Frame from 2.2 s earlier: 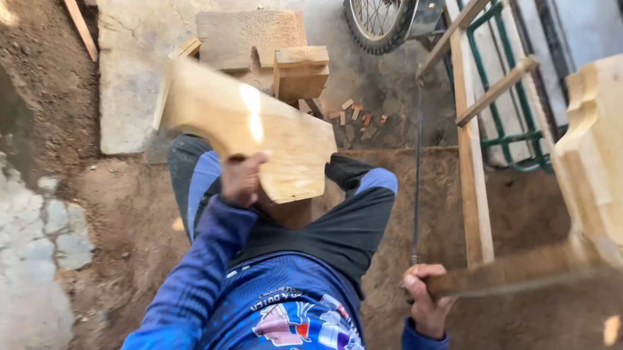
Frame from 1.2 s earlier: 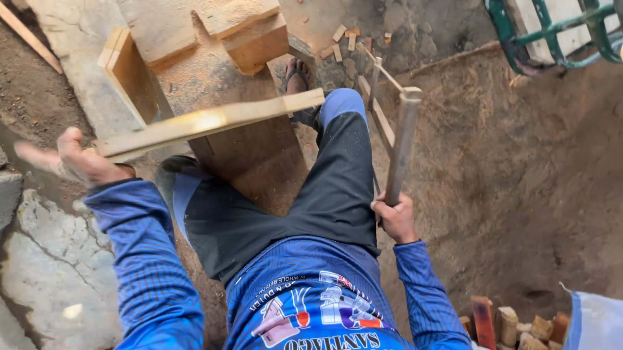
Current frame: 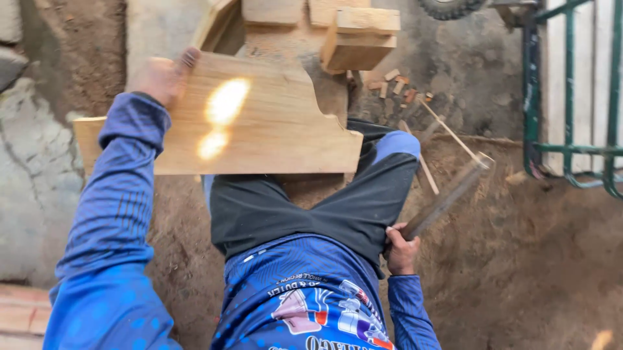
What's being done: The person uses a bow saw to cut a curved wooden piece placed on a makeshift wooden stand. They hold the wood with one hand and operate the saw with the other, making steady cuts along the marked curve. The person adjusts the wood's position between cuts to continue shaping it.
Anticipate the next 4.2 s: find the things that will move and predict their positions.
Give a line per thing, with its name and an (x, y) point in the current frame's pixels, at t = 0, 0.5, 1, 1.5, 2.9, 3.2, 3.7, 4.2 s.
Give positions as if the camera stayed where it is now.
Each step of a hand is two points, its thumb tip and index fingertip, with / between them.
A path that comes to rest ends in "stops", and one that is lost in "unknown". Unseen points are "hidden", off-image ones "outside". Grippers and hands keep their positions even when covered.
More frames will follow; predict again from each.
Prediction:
curved light wooden board: (226, 122) (231, 141) (228, 142) (233, 144) (239, 135) (233, 115) (244, 72) (190, 113)
wooden frame bow saw: (426, 170) (420, 163) (415, 156) (410, 155) (418, 147) (411, 148) (411, 158) (383, 156)
left hand: (193, 51)/(176, 82) (239, 119)/(209, 93) (332, 195)/(335, 155) (213, 189)/(177, 165) (192, 148)/(193, 137) (187, 103)/(168, 96) (179, 23)/(137, 54) (97, 115)/(109, 105)
right hand: (389, 227)/(390, 230) (385, 221)/(387, 222) (390, 218)/(392, 220) (387, 216)/(390, 219) (396, 210)/(398, 214) (388, 210)/(390, 214) (382, 211)/(384, 219) (358, 215)/(365, 218)

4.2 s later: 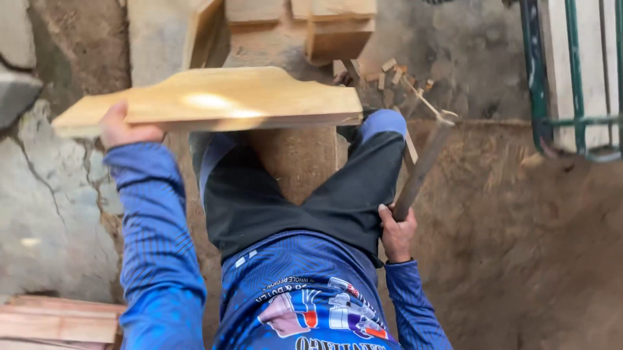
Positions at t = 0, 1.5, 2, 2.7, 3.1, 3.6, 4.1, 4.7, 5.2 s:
curved light wooden board: (214, 101) (238, 89) (232, 89) (233, 63) (231, 65) (227, 76) (241, 69) (234, 76) (228, 102)
wooden frame bow saw: (411, 144) (406, 140) (399, 139) (424, 154) (470, 131) (492, 108) (502, 121) (502, 120) (497, 109)
left hand: (126, 104)/(136, 93) (164, 99)/(169, 94) (247, 145)/(254, 102) (258, 99)/(273, 75) (253, 100)/(271, 75) (247, 125)/(271, 85) (238, 107)/(255, 63) (251, 113)/(268, 78) (247, 142)/(269, 127)
right hand: (383, 206)/(390, 209) (374, 198)/(375, 204) (369, 201)/(371, 208) (388, 226)/(388, 230) (411, 234)/(410, 233) (422, 217)/(424, 218) (424, 243)/(429, 242) (423, 246)/(429, 247) (423, 230)/(430, 230)

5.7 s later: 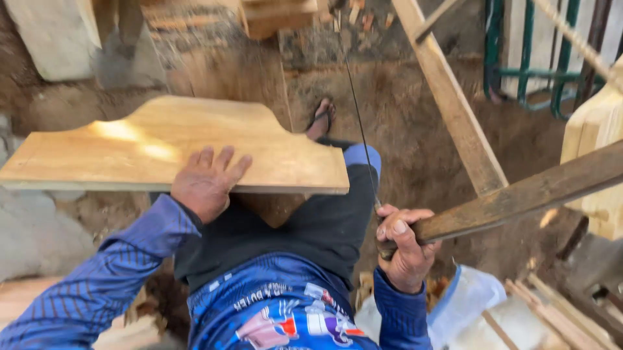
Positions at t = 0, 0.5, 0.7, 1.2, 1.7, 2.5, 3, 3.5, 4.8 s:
curved light wooden board: (190, 148) (213, 181) (219, 172) (222, 148) (93, 193) outside (6, 88) (4, 110) (219, 207)
wooden frame bow saw: (448, 92) (452, 131) (508, 214) (531, 260) (492, 228) (497, 163) hidden hidden (513, 251)
left hand: (222, 190)/(248, 157) (243, 216)/(261, 186) (247, 194)/(254, 178) (223, 152)/(226, 131) (72, 190)/(36, 188) outside (1, 106)/(4, 98) outside/(1, 119) (270, 231)/(278, 217)
right hand: (399, 218)/(405, 216) (399, 257)/(409, 252) (424, 301)/(431, 296) (441, 336)/(446, 335) (433, 316)/(433, 316) (452, 266)/(446, 268) unknown

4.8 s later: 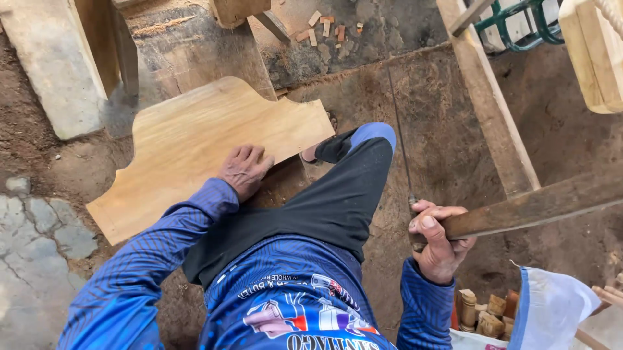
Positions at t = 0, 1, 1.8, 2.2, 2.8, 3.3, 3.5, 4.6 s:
curved light wooden board: (206, 154) (228, 97) (217, 82) (219, 75) (209, 78) (187, 82) (175, 74) (187, 74)
wooden frame bow saw: (482, 83) (474, 38) outside outside outside outside outside outside
left hand: (261, 178)/(267, 161) (228, 138)/(248, 102) (218, 102)/(227, 77) (218, 95)/(226, 69) (221, 104)/(221, 71) (320, 103)/(309, 38) (316, 96)/(307, 39) (278, 114)/(271, 60)
right hand: (428, 215)/(438, 211) (433, 170)/(440, 164) (496, 53)/(498, 49) (505, 46)/(505, 45) (435, 70)/(442, 70) (389, 90)/(396, 91) (392, 96)/(399, 97) (421, 133)/(426, 133)

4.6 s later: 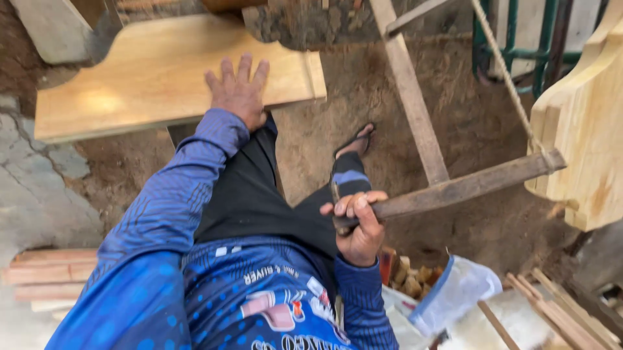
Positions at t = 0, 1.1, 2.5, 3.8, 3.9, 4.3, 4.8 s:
curved light wooden board: (180, 80) (198, 82) (181, 81) stops
wooden frame bow saw: (409, 83) (408, 77) (412, 92) (420, 96) (419, 98) (422, 106) (421, 119)
left hand: (265, 123)/(263, 69) (119, 156)/(111, 83) (299, 122)/(298, 51) (288, 112)/(302, 52) stops
right hand: (362, 205)/(366, 205) (363, 210)/(365, 211) (375, 220)/(377, 217) (373, 206)/(371, 209) (371, 206)/(369, 208) (387, 219)/(375, 226) (386, 239)/(376, 243)

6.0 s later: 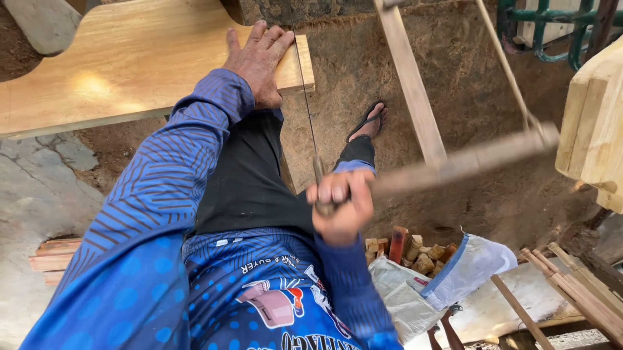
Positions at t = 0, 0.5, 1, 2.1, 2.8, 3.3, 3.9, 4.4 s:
wooden frame bow saw: (407, 63) (420, 107) (416, 112) (406, 65) (391, 21) (414, 91) (410, 86) (405, 35)
left hand: (272, 101)/(289, 34) (269, 100)/(287, 32) (269, 101)/(287, 32) (270, 99)/(287, 32) (284, 107)/(278, 34) (283, 96)/(279, 40) (280, 94)/(276, 37) (272, 108)/(245, 44)
right hand: (363, 182)/(355, 192) (376, 244)/(367, 250) (373, 241)/(365, 249) (361, 179)/(355, 190) (348, 123)/(343, 133) (369, 224)/(362, 231) (367, 209)/(361, 219) (353, 141)/(348, 151)

